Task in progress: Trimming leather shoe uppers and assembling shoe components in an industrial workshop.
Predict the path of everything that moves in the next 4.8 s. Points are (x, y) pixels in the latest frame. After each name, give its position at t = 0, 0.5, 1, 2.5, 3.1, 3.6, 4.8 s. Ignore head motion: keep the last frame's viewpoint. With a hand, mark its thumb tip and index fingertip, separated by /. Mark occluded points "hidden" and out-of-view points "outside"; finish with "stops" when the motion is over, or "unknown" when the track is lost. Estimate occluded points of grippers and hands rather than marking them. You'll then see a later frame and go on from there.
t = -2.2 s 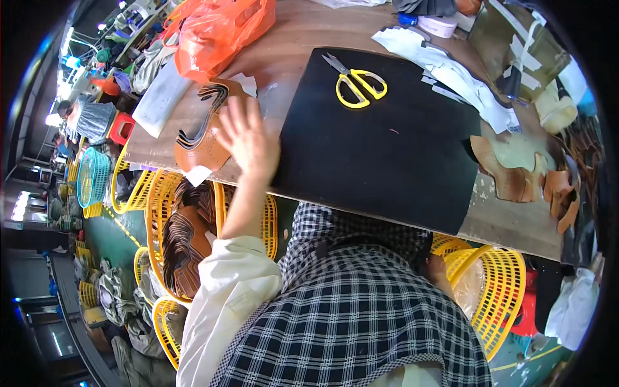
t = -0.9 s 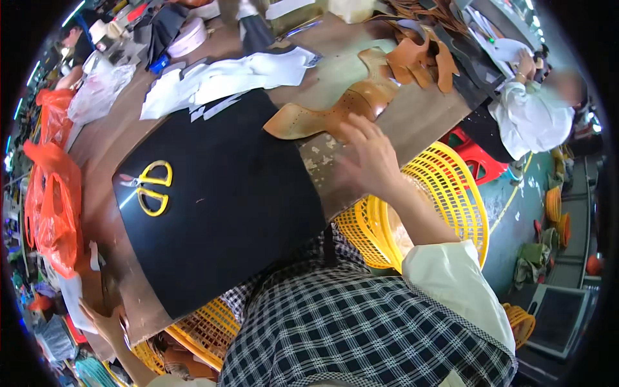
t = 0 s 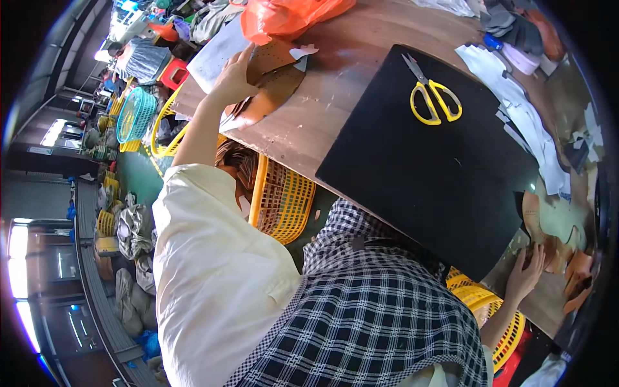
stack of brown leather uppers: (269, 83) (259, 79) (255, 83) (192, 180) (215, 156) (235, 170) (251, 170)
stack of white and grey fabric uppers: (517, 111) (517, 111) (517, 111) (517, 111) (517, 111) (517, 111) (480, 82)
left hand: (255, 89)/(250, 44) (240, 86)/(243, 51) (249, 86)/(245, 57) (192, 159)/(186, 157) (232, 149)/(222, 158) (239, 172)/(227, 178) (480, 131)/(506, 95)
right hand: (527, 251)/(538, 242) (520, 260)/(518, 269) (521, 257)/(517, 273) (570, 251)/(575, 245) (376, 182)/(369, 176) (365, 190)/(363, 182) (516, 134)/(518, 116)

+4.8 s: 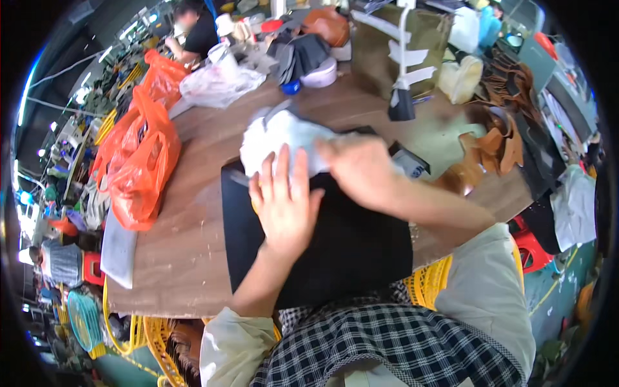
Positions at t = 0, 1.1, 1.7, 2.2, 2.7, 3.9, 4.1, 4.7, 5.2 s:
stack of white and grey fabric uppers: (295, 140) (316, 257) (300, 248) (298, 267) (307, 260) (308, 250) (305, 247) (304, 239) (316, 284)
left hand: (309, 192)/(299, 155) (357, 230)/(345, 221) (183, 248)/(178, 217) (270, 300)/(259, 289) (283, 282)/(275, 260) (287, 275)/(279, 240) (288, 266)/(287, 241) (254, 254)/(253, 242) (296, 309)/(293, 279)
right hand: (338, 160)/(329, 146) (372, 268)/(368, 262) (349, 258)/(346, 206) (371, 275)/(356, 269) (399, 235)/(388, 220) (403, 223)/(389, 212) (332, 249)/(313, 236) (338, 227)/(319, 217) (364, 293)/(341, 277)

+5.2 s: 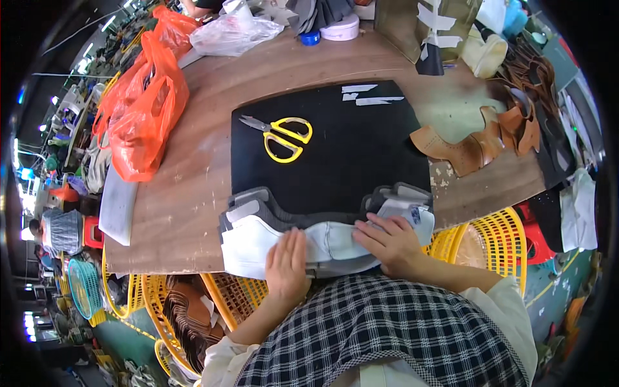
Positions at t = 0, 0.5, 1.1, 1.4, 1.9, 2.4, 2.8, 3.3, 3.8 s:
stack of white and grey fabric uppers: (327, 240) (327, 211) (252, 214) (279, 233) (253, 140) (191, 121) (222, 126) (252, 124) (276, 116)
left hand: (304, 265)/(304, 230) (279, 226)/(261, 194) (263, 228)/(249, 199) (276, 236)/(264, 202) (264, 176)/(257, 135) (194, 150)/(197, 105) (233, 140)/(209, 116) (275, 137)/(240, 116) (300, 128)/(264, 106)
right hand: (378, 252)/(357, 232) (358, 230)/(342, 196) (317, 276)/(309, 222) (337, 255)/(331, 204) (300, 166)/(296, 135) (262, 173)/(258, 129) outside unknown

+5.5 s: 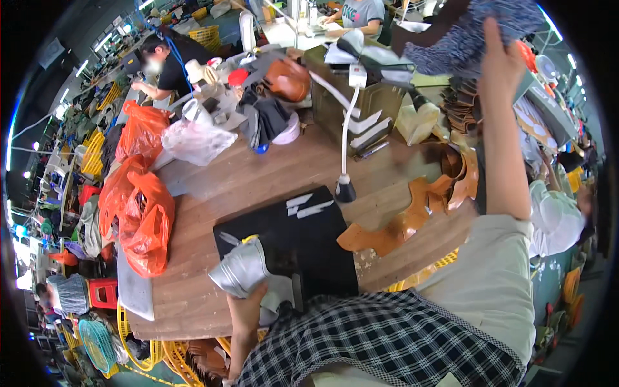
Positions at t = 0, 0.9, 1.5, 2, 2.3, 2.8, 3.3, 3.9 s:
stack of white and grey fabric uppers: (251, 274) (173, 313) (188, 309) (225, 292) (252, 291) (250, 306) (193, 321) (240, 327)
stack of white uppers with blue patterned backing: (469, 37) (257, 259) (259, 261) (277, 258) (268, 255) (259, 259) (246, 270) (246, 270)
left hand: (264, 284)/(246, 263) (176, 323)/(162, 313) (189, 315)/(182, 307) (223, 300)/(224, 286) (249, 296)/(238, 271) (241, 317)/(240, 303) (196, 326)/(182, 317) (233, 325)/(236, 323)
right hand: (488, 21)/(486, 24) (250, 299)/(241, 281) (295, 286)/(298, 277) (306, 254)/(310, 260) (310, 247)/(312, 246) (307, 225)/(307, 223) (280, 256)/(273, 250) (267, 289)/(251, 277)

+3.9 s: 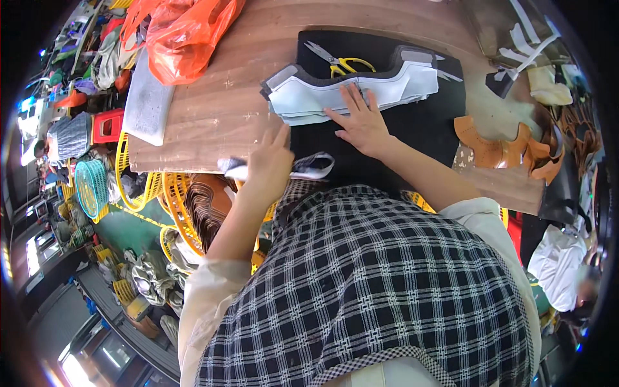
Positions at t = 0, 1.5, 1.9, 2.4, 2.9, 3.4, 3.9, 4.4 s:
stack of white and grey fabric uppers: (290, 169) (280, 168) (286, 174) (282, 176) (214, 133) (198, 128) (201, 129) (205, 133)
left hand: (283, 164)/(286, 162) (264, 179)/(258, 165) (274, 182)/(269, 167) (269, 184)/(265, 172) (211, 140)/(208, 129) (183, 131)/(191, 118) (172, 137)/(186, 119) (168, 138)/(180, 119)

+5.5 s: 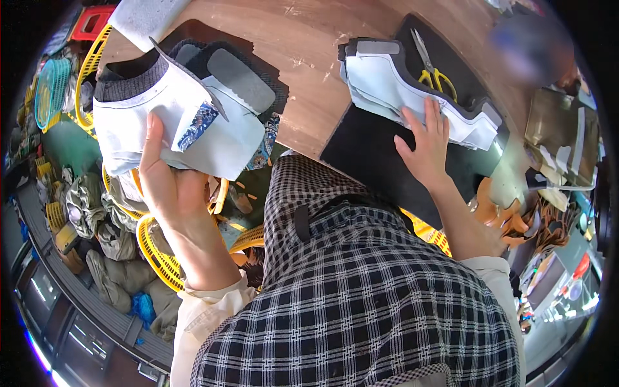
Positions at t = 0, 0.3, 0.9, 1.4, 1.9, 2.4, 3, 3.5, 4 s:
stack of white and grey fabric uppers: (184, 108) (181, 97) (180, 99) (186, 93) (198, 65) (291, 13) (392, 42) (486, 112) (497, 204)
left hand: (150, 119)/(161, 104) (141, 109)/(153, 92) (145, 109)/(153, 93) (151, 102)/(160, 87) (154, 83)/(169, 67) outside (392, 32)/(363, 20) (517, 115)/(489, 86) (492, 199)/(495, 171)

